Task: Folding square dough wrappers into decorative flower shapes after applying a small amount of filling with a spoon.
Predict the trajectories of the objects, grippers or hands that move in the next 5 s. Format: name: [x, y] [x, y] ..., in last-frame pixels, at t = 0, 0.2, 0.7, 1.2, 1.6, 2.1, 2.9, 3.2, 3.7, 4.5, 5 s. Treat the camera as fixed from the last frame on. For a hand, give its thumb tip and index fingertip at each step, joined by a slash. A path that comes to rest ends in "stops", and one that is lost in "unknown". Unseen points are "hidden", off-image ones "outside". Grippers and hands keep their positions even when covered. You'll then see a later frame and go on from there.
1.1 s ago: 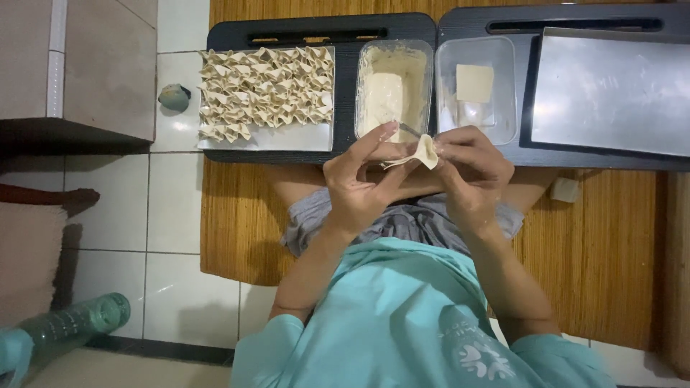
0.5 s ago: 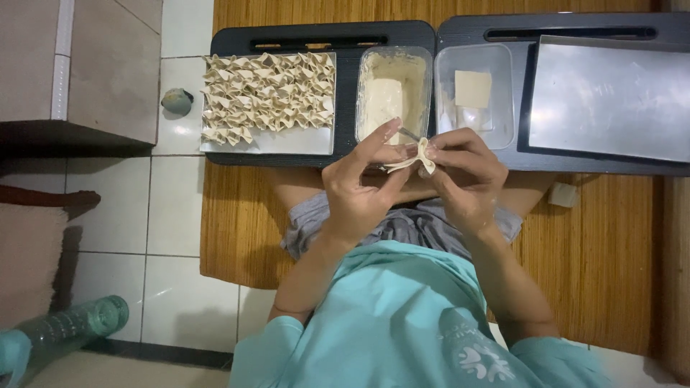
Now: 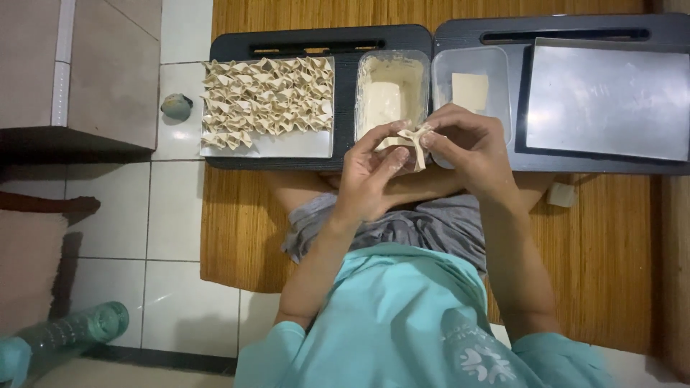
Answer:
folded dough wrapper flower: [410, 141] [409, 142] [404, 139] [396, 139] [393, 143] [384, 133] [404, 149] [426, 158] [441, 173] [441, 185] [422, 162]
left hand: [407, 155]/[403, 126] [410, 152]/[404, 132] [396, 148]/[385, 138] [395, 147]/[379, 139] [395, 149]/[382, 145] [384, 139]/[372, 134] [409, 154]/[393, 156] [415, 178]/[412, 175] [430, 183]/[408, 174] [432, 187]/[401, 171] [413, 172]/[382, 165]
right hand: [421, 138]/[423, 130] [415, 141]/[421, 125] [421, 150]/[425, 156] [416, 151]/[416, 148] [408, 155]/[412, 143] [420, 155]/[423, 148] [410, 169]/[423, 154] [426, 168]/[438, 151] [441, 170]/[453, 161] [445, 186]/[442, 177] [424, 190]/[441, 165]

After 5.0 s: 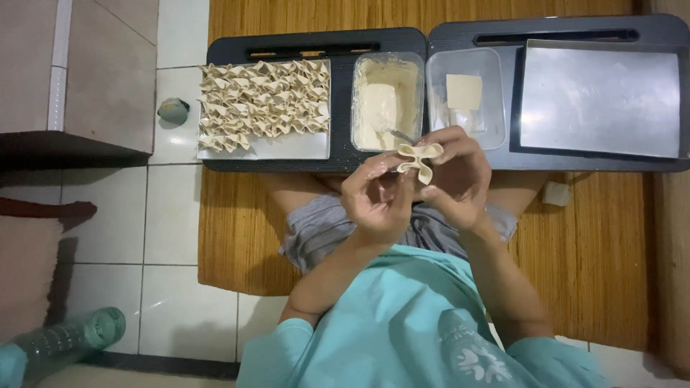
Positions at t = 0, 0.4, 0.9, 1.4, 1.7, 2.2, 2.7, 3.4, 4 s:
folded dough wrapper flower: [418, 161] [426, 156] [427, 167] [412, 150] [419, 149] [390, 163] [370, 149] [369, 157] [272, 152]
left hand: [410, 171]/[379, 163] [412, 172]/[379, 154] [419, 171]/[388, 153] [403, 157]/[374, 152] [400, 164]/[366, 153] [381, 169]/[355, 158] [364, 161]/[330, 159] [364, 159]/[328, 145] [255, 176]/[237, 172]
right hand: [421, 188]/[438, 163] [433, 155]/[429, 149] [430, 167]/[427, 158] [406, 170]/[425, 152] [422, 149]/[426, 143] [395, 161]/[394, 155] [369, 166]/[379, 148] [373, 159]/[372, 153] [279, 152]/[275, 143]

